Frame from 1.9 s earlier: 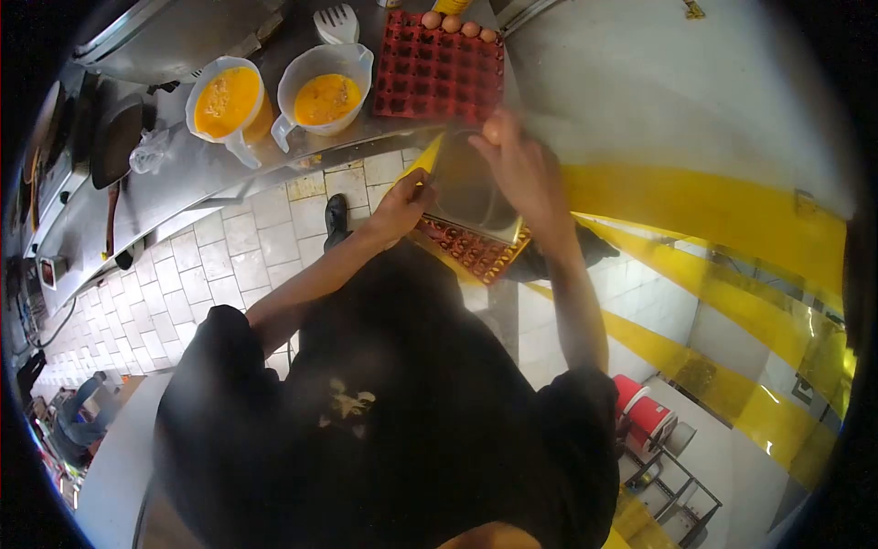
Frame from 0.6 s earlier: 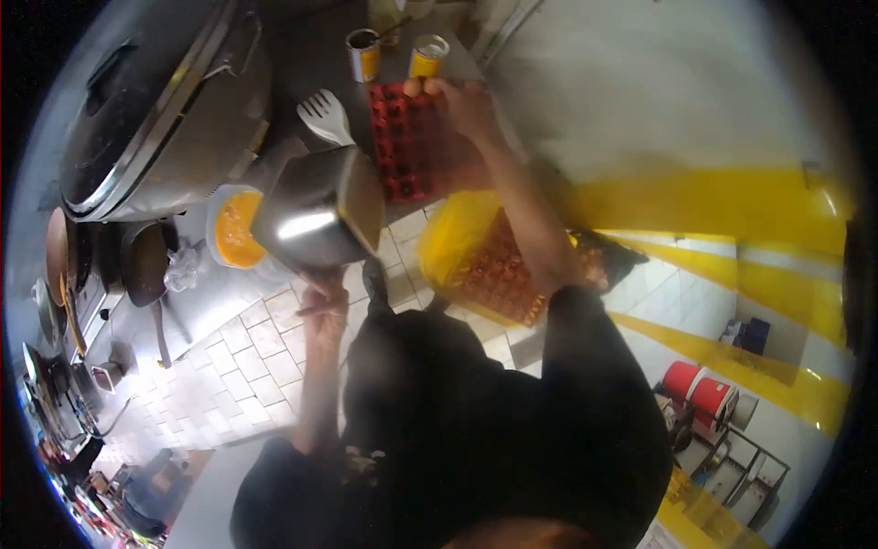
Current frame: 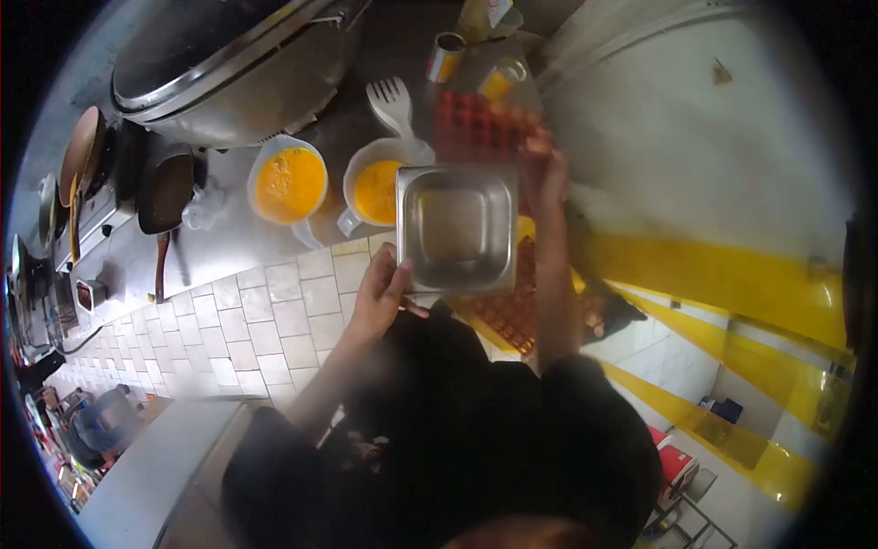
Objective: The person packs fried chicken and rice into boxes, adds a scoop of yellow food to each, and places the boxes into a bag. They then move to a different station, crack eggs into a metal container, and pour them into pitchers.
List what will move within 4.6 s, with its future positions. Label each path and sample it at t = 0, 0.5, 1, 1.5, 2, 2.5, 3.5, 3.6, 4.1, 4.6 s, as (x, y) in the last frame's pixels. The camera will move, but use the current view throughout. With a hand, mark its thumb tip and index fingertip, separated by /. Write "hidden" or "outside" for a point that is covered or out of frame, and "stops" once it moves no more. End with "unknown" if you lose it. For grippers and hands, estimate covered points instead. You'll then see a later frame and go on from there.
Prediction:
square metal container: (457, 228) (515, 265) (527, 277) (527, 269) (535, 269) (545, 282) (531, 287) (532, 287) (514, 265) (386, 195)
brown egg: (538, 143) (573, 278) (578, 290) (579, 290) (620, 303) (568, 270) (560, 259) (556, 266) (605, 323) hidden
left hand: (410, 258)/(411, 260) (473, 285)/(470, 283) (483, 291)/(481, 290) (480, 284)/(478, 280) (487, 281)/(484, 281) (502, 287)/(499, 287) (495, 288)/(493, 290) (493, 289)/(491, 289) (468, 276)/(464, 278) (357, 250)/(374, 236)
right hand: (547, 145)/(538, 133) (589, 278)/(583, 273) (591, 289)/(591, 288) (589, 284)/(591, 281) (610, 286)/(611, 284) (566, 280)/(582, 259) (557, 268)/(568, 253) (550, 279)/(558, 255) (610, 314)/(618, 315) (534, 155)/(539, 141)

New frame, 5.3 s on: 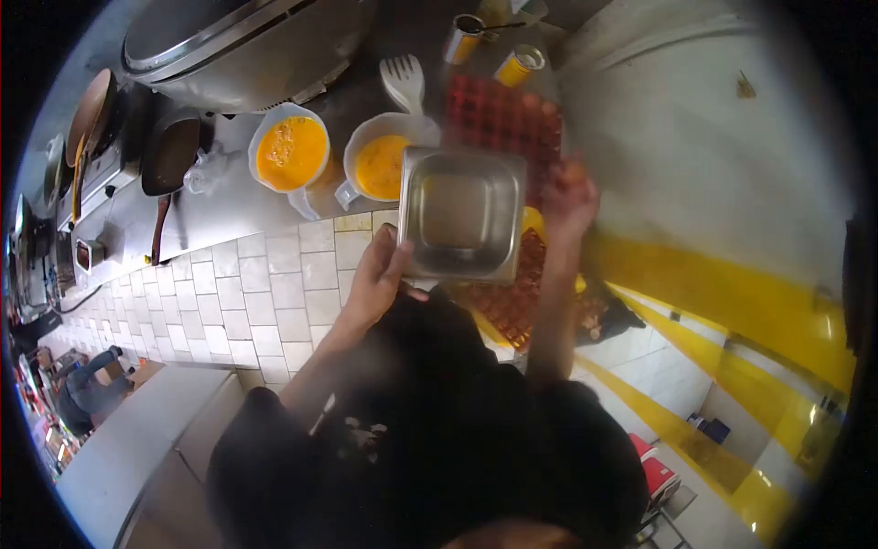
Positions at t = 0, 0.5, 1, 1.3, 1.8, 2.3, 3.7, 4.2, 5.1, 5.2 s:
square metal container: (461, 214) (510, 250) (537, 282) (532, 281) (530, 273) (490, 244) (471, 208) (526, 254) (555, 287) (555, 287)
brown egg: (562, 174) (572, 271) (551, 253) (557, 247) (569, 271) (618, 344) hidden hidden hidden hidden
brown egg: (532, 102) (532, 102) (532, 102) (532, 102) (532, 102) (532, 102) (584, 135) (605, 286) (558, 261) (554, 254)
left hand: (411, 241)/(413, 243) (463, 266)/(462, 264) (495, 278)/(492, 281) (494, 278)/(493, 278) (488, 272)/(484, 268) (433, 260)/(434, 256) (415, 238)/(418, 240) (480, 270)/(477, 269) (512, 285)/(507, 285) (513, 286)/(509, 286)
right hand: (589, 169)/(574, 157) (595, 271)/(587, 261) (534, 257)/(554, 239) (540, 247)/(565, 233) (554, 271)/(573, 248) (617, 327)/(629, 333) (594, 144)/(592, 127) (603, 279)/(596, 274) (547, 272)/(564, 254) (540, 265)/(559, 247)

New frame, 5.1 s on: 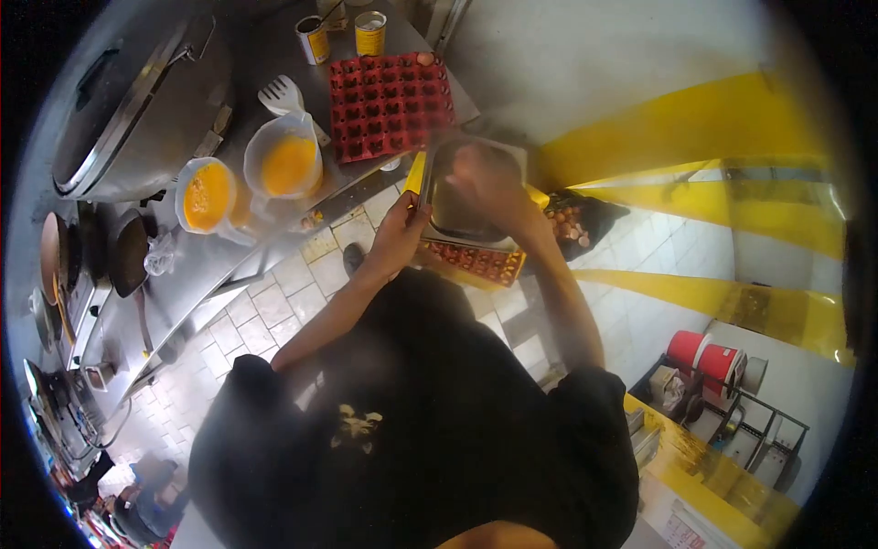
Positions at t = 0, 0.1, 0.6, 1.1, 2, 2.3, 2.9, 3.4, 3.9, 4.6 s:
square metal container: (473, 189) (472, 189) (466, 189) (437, 180) (277, 175) (305, 169) (374, 171) (427, 176) (460, 190) (458, 190)
brown egg: (464, 165) (459, 162) (475, 136) (573, 209) hidden hidden hidden hidden hidden hidden
brown egg: (425, 59) (425, 59) (425, 59) (425, 59) (431, 60) (422, 54) (445, 153) (524, 157) (438, 149) (457, 139)
left hand: (428, 208)/(427, 212) (429, 208)/(429, 211) (423, 205)/(425, 208) (391, 202)/(390, 200) (275, 237)/(283, 212) (272, 229)/(282, 215) (341, 211)/(343, 212) (383, 205)/(384, 206) (414, 207)/(414, 212) (417, 208)/(417, 210)
right hand: (455, 179)/(463, 154) (448, 177)/(458, 152) (467, 155)/(483, 121) (565, 205)/(576, 198) (422, 67)/(422, 54) (425, 57)/(420, 51) (469, 136)/(453, 139) (508, 155)/(512, 144) (431, 162)/(444, 141) (454, 153)/(464, 128)

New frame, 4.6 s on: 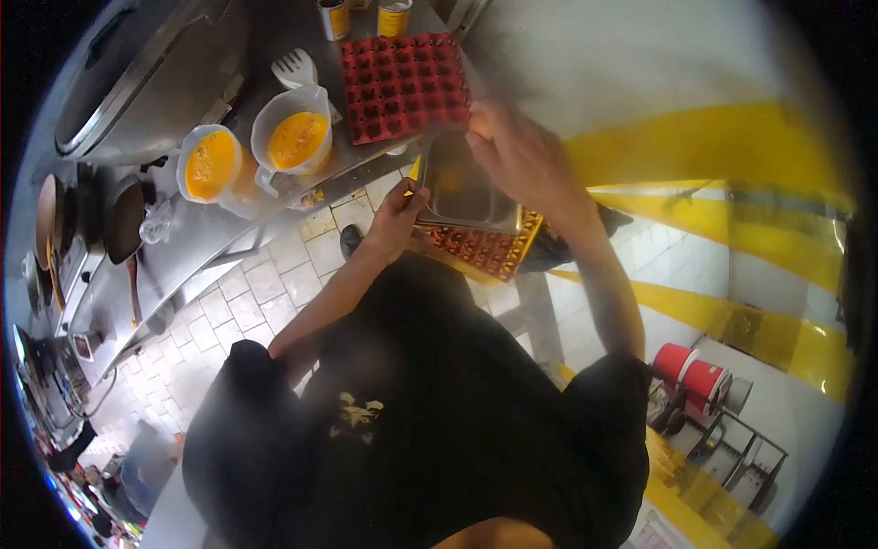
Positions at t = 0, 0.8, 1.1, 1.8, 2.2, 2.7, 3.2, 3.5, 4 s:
square metal container: (469, 178) (402, 164) (337, 127) (323, 124) (370, 141) (408, 99) (406, 150) (299, 252) (191, 229)
red egg tray: (405, 88) (405, 88) (405, 88) (413, 82) (484, 133) (515, 237) (491, 218) stops
brown egg: (480, 125) (578, 232) hidden hidden hidden hidden hidden hidden hidden
left hand: (427, 192)/(426, 195) (355, 195)/(353, 195) (290, 188)/(297, 179) (281, 187)/(285, 177) (324, 187)/(328, 187) (381, 120)/(381, 123) (366, 186)/(367, 192) (278, 311)/(275, 300) (186, 260)/(188, 253)
right hand: (474, 140)/(486, 116) (568, 228)/(578, 223) (482, 236)/(486, 230) (448, 116)/(453, 119) (513, 177)/(516, 174) (543, 283)/(546, 279) (539, 224)/(543, 219) (531, 239)/(541, 235) (359, 308)/(363, 306)

